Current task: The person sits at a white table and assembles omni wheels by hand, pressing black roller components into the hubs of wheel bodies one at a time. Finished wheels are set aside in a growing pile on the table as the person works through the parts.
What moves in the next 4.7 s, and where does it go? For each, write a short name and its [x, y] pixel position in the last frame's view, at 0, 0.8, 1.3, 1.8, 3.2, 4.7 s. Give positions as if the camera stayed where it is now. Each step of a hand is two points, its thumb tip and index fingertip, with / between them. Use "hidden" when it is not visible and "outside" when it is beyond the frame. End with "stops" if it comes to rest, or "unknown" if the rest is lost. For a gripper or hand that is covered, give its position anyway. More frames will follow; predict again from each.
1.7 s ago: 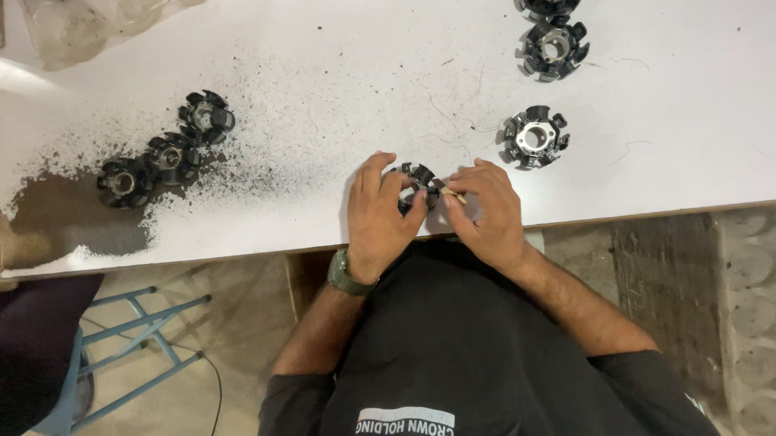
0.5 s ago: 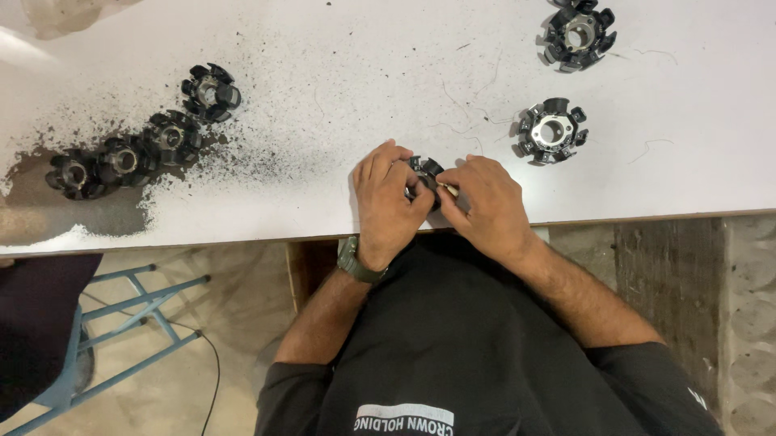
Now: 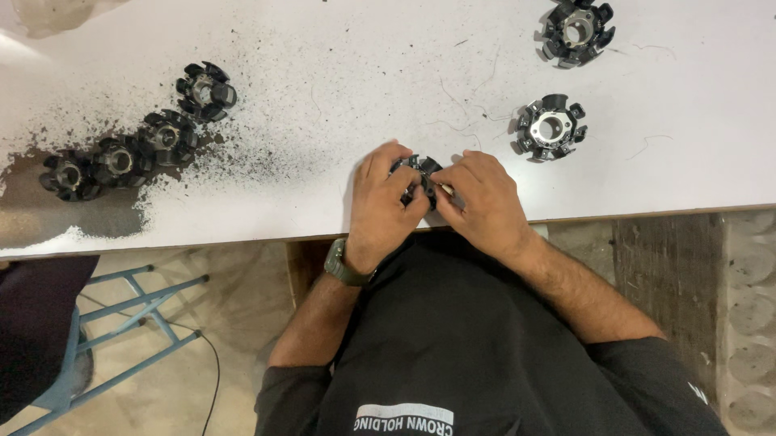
black wheel with metal hub: [417, 183] [416, 185] [419, 184] [415, 186] [411, 190] [436, 199]
small blade tool with pale handle: [444, 188] [447, 197] [449, 195] [445, 196] [446, 185] [447, 207]
left hand: [418, 188]/[417, 181] [418, 185]/[415, 181] [421, 186]/[418, 183] [419, 187]/[415, 185] [402, 178]/[400, 169] [412, 201]/[410, 193]
right hand: [437, 191]/[440, 177] [439, 199]/[443, 187] [440, 195]/[444, 184] [440, 197]/[442, 188] [436, 188]/[441, 179] [435, 208]/[438, 198]

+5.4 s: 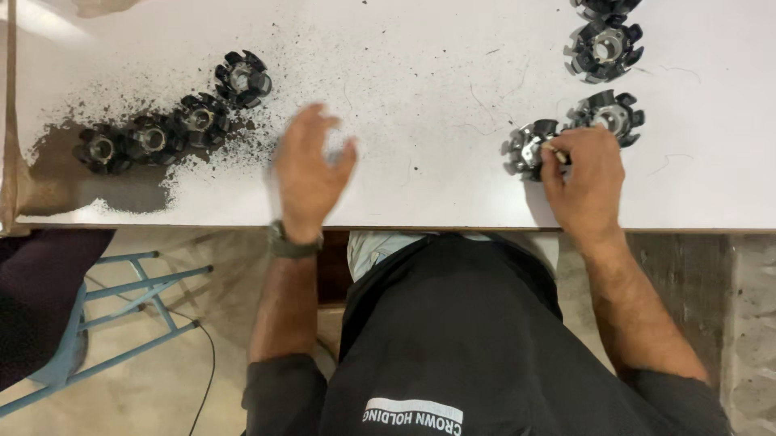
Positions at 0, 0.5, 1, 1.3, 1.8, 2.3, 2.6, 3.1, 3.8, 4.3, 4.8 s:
black wheel with metal hub: [535, 149] [577, 124] [617, 116] stops
black wheel with metal hub: [242, 79] [332, 95] [446, 166] [466, 197] [460, 194] stops
small blade tool with pale handle: [554, 151] [565, 167] [534, 186] [494, 199] [486, 202] [483, 200] [480, 201] [483, 203] [490, 194] stops
left hand: [350, 141]/[335, 128] [362, 139]/[300, 68] [445, 195]/[461, 123] [459, 222]/[477, 188] [456, 197]/[454, 186] [455, 201]/[457, 190] [458, 194]/[455, 190] [459, 196]/[453, 191] [450, 193]/[438, 179] [442, 188]/[436, 176] [444, 196]/[451, 183]
right hand: [548, 150]/[557, 145] [562, 169]/[574, 163] [534, 191]/[546, 183] [490, 201]/[499, 191] [478, 202]/[484, 192] [476, 202]/[481, 189] [473, 202]/[479, 192] [477, 205]/[481, 193] [481, 191]/[486, 185] stops

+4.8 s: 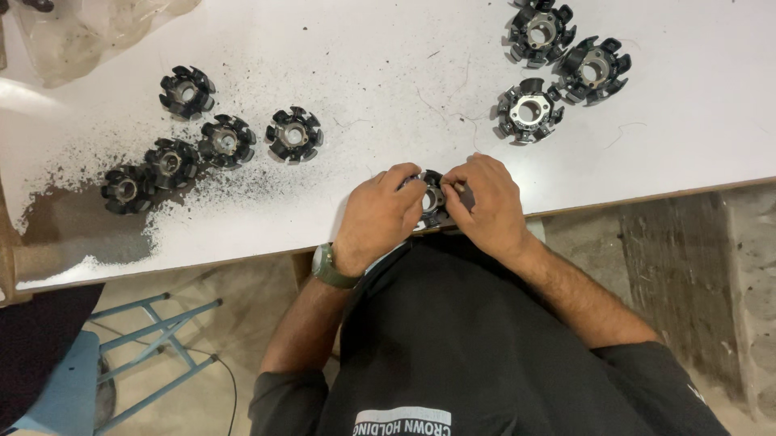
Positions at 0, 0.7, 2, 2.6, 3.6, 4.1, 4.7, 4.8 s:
black wheel with metal hub: [427, 200] [426, 201] [464, 182] [510, 136] [502, 144] stops
black wheel with metal hub: [293, 134] [293, 134] [293, 134] [389, 177] [407, 189] stops
small blade tool with pale handle: [456, 187] [449, 203] [492, 180] [514, 148] [443, 184] [447, 188] [439, 199] [437, 197]
left hand: [416, 199]/[421, 185] [412, 193]/[410, 188] [349, 157]/[322, 142] [406, 207]/[376, 132] [415, 201]/[410, 181] [410, 198]/[403, 181] [408, 193]/[406, 184] [406, 192]/[402, 182]
right hand: [447, 189]/[450, 183] [441, 205]/[443, 195] [482, 177]/[484, 170] [510, 156]/[518, 148] [435, 187]/[439, 180] [439, 187]/[443, 181] [431, 198]/[435, 191] [427, 196]/[433, 188]

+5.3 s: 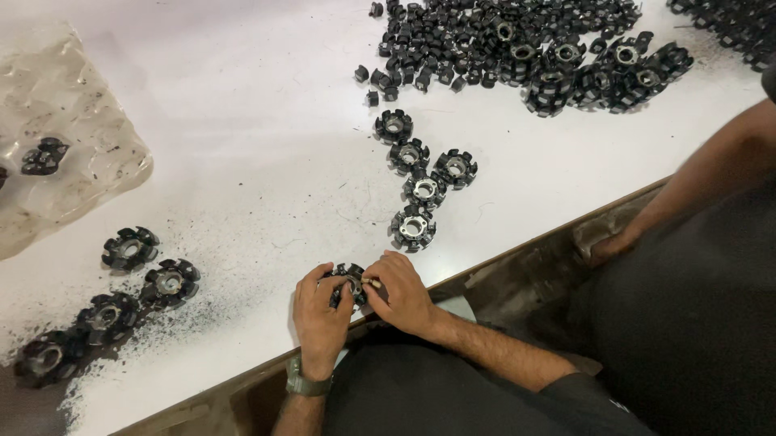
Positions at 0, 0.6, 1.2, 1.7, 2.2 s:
right hand: [366, 287]/[368, 277] [366, 285]/[368, 275] [360, 287]/[361, 275] [357, 289]/[357, 277] [351, 288]/[352, 274]

